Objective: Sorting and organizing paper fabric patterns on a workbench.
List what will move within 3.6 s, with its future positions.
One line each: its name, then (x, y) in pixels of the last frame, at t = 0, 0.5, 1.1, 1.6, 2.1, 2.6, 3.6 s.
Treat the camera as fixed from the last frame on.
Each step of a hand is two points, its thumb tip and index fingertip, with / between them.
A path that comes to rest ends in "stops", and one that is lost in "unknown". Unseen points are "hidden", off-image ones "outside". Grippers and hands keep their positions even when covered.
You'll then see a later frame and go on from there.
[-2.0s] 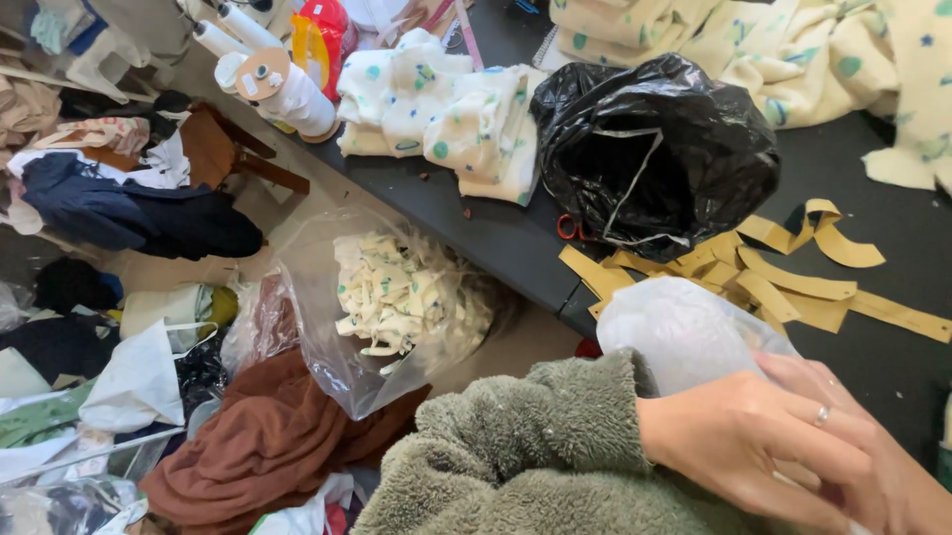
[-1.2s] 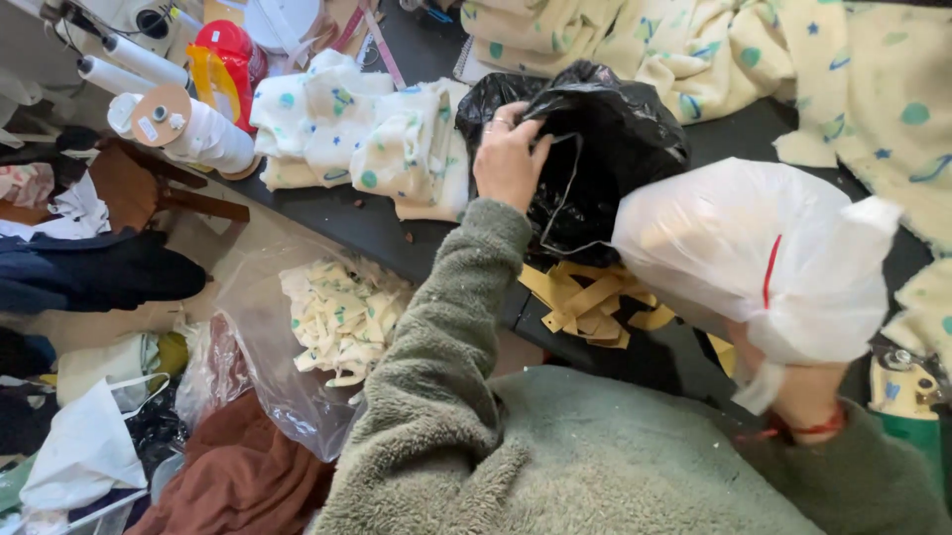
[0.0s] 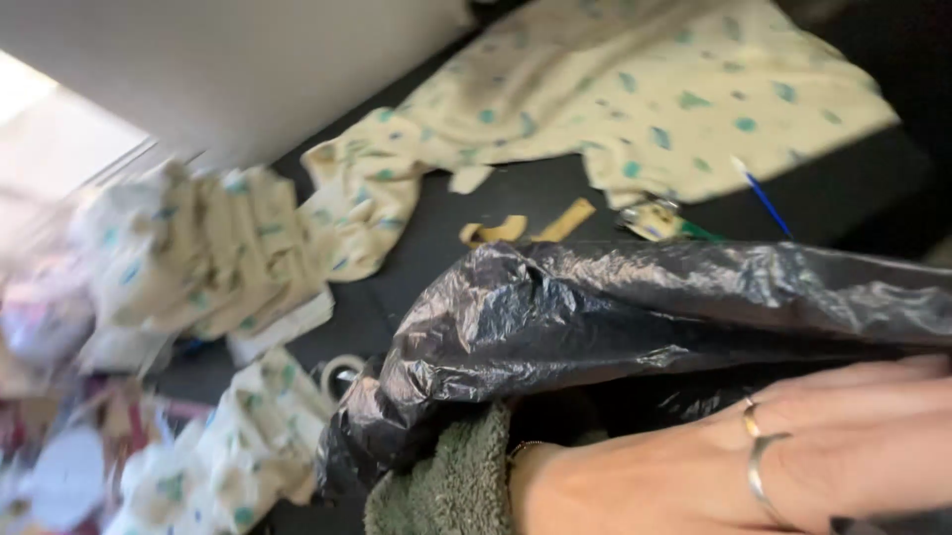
black plastic bag: (625, 327) outside outside outside hidden hidden hidden
green electric fabric cutter: (665, 224) (665, 224) (665, 224) (665, 224) (665, 224) (705, 227) (760, 241)
blue pen with white cap: (763, 199) (763, 199) (763, 199) (763, 199) (763, 199) (763, 199) (794, 173)
pile of tan paper pattern strips: (528, 227) (528, 227) (528, 227) (528, 227) (528, 227) (528, 227) (448, 304)
left hand: (701, 431)/(782, 305) outside outside outside (870, 473)/(871, 435) (632, 368)/(636, 327) (511, 290)/(497, 261)
right hand: (217, 346)/(260, 350) outside outside outside (941, 418)/outside (726, 256)/(750, 226) (782, 184)/(810, 160)

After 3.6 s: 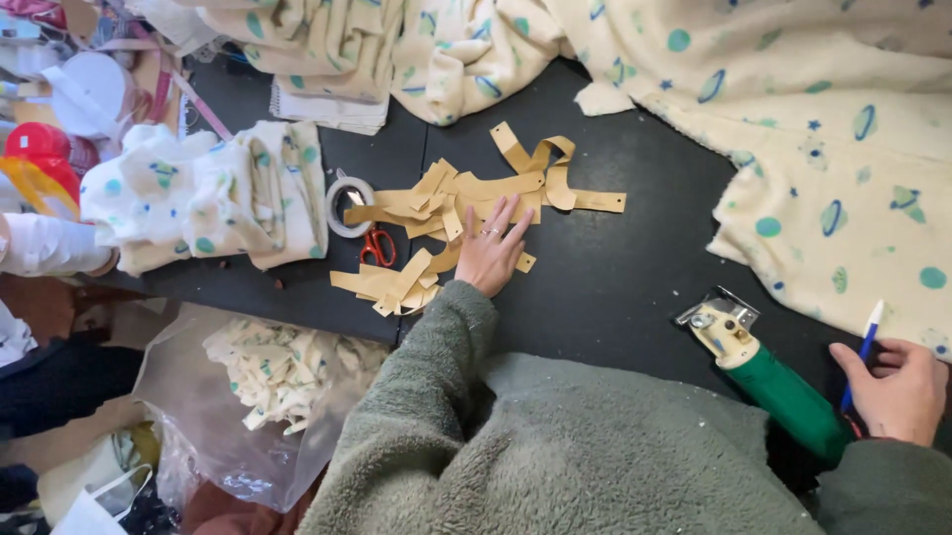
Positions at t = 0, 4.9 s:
large cream space-print fleece fabric: (803, 149) (787, 269)
pile of tan paper pattern strips: (454, 215) (422, 221)
left hand: (520, 244)/(529, 210) (523, 495)/(531, 498)

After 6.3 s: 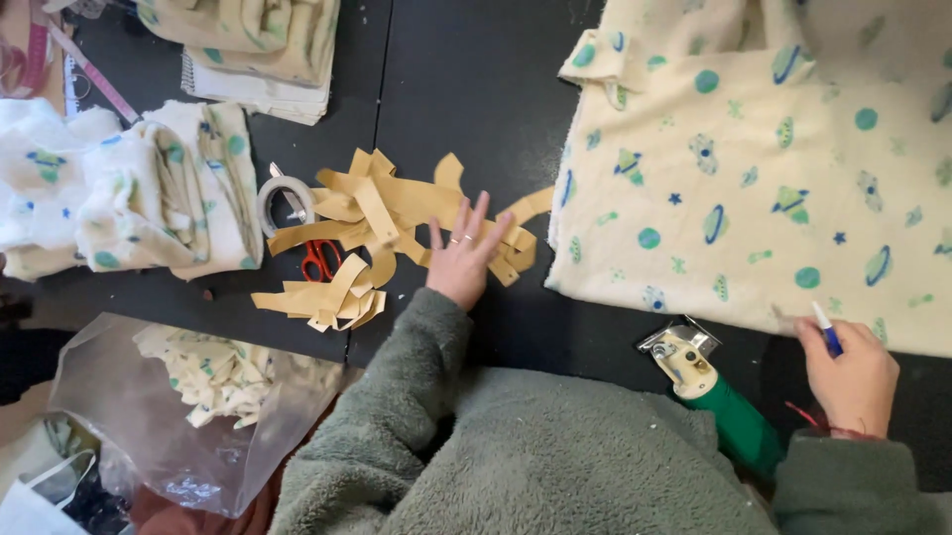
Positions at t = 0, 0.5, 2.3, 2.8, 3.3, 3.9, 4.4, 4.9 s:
green electric fabric cutter: (714, 398) (714, 398) (714, 398) (714, 398) (714, 398) (708, 377) (647, 408) (647, 408)
blue pen with white cap: (827, 331) (948, 328) hidden hidden (951, 378) (750, 372) (715, 375) (731, 372)
large cream space-print fleece fabric: (766, 178) (795, 178) (829, 85) (713, 177) (576, 309) stops
pile of tan paper pattern strips: (387, 230) (356, 212) stops
wide curved tan paper pattern piece: (416, 201) (353, 152) stops
long tapered tan paper pattern piece: (354, 306) (354, 306) (354, 306) (354, 306) (354, 306) (354, 306) (339, 319) (378, 330)
left hand: (474, 250)/(507, 211) (566, 273)/(549, 264) (613, 39)/(640, 2) (538, 259)/(541, 261) (567, 271)/(553, 242) (524, 326)/(523, 293) (364, 325)/(348, 320) (429, 308)/(422, 293)
right hand: (798, 328)/(811, 326) (895, 323)/(939, 330) unknown

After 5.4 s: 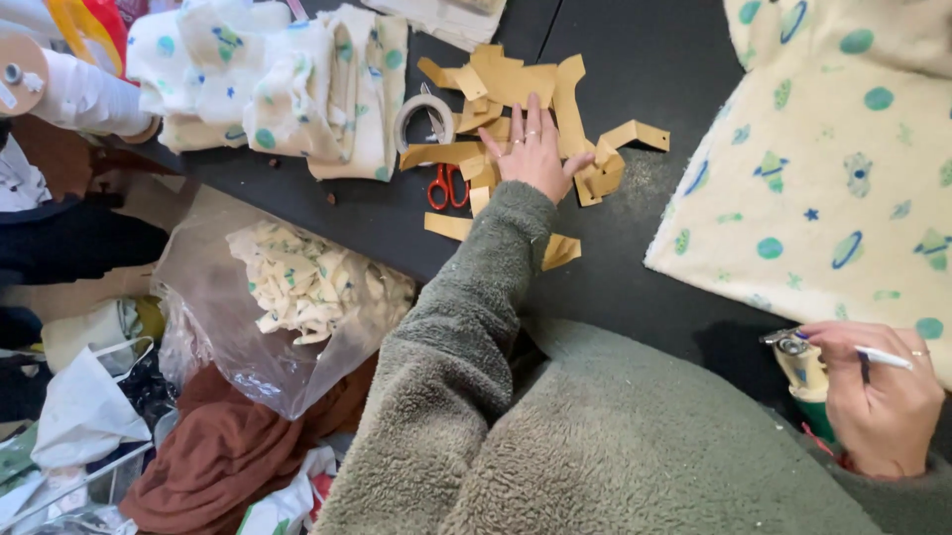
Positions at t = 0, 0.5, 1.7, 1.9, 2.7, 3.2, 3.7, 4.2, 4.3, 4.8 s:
blue pen with white cap: (878, 357) (788, 233) (813, 285) (810, 288) (905, 302) (877, 291) (835, 286) (790, 308) (790, 299) (772, 290)
pile of tan paper pattern strips: (528, 141) (516, 158) stops
wide curved tan paper pattern piece: (515, 83) (681, 211) (728, 263) (732, 280) (723, 258) (766, 280) (722, 266) (677, 247) (630, 200) (477, 110)
long tapered tan paper pattern piece: (559, 250) (559, 250) (559, 250) (559, 250) (559, 250) (559, 250) (559, 250) (559, 250) (559, 250) (536, 248)
left hand: (592, 158)/(548, 109) (643, 189)/(630, 177) (679, 272)/(689, 192) (688, 302)/(711, 227) (625, 206)/(641, 185) (676, 305)/(723, 241) (685, 238)/(692, 218) (634, 212)/(629, 193) (577, 178)/(565, 161) (553, 268)/(538, 215)
right hand: (836, 339)/(822, 343) (761, 242)/(741, 225) (785, 280)/(785, 257) (776, 286)/(773, 262) (866, 292)/(862, 282) (834, 288)/(828, 277) (800, 283)/(776, 276) (754, 318)/(751, 308) (750, 309)/(744, 295) (735, 300)/(731, 288)

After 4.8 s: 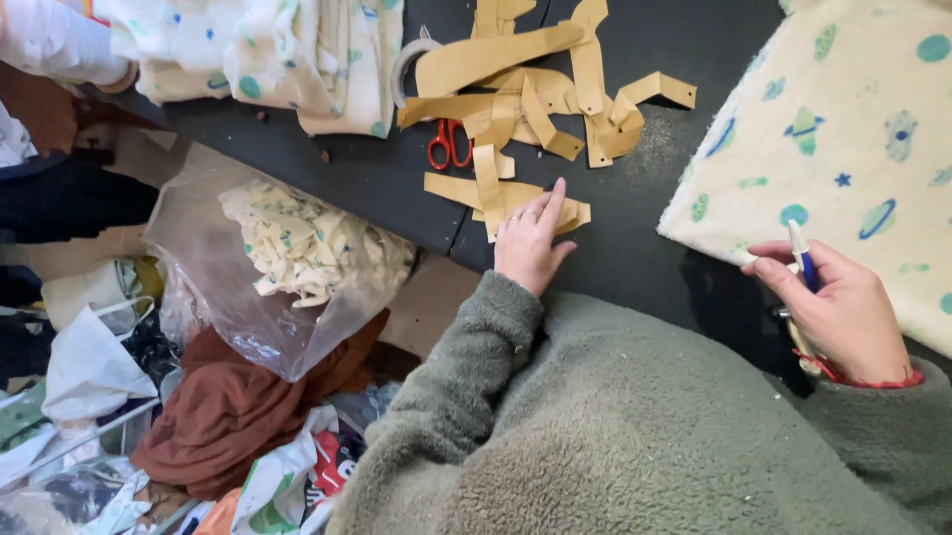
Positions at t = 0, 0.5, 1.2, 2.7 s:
blue pen with white cap: (803, 260) (783, 252) (881, 259) (874, 55)
long tapered tan paper pattern piece: (550, 210) (697, 242) (807, 210) (797, 112)
left hand: (565, 231)/(552, 173) (653, 211)/(663, 178) (656, 238)/(652, 228) (717, 228)/(708, 248)
right hand: (761, 269)/(758, 256) (728, 272)/(742, 218) outside/(864, 227) (825, 62)/(845, 71)

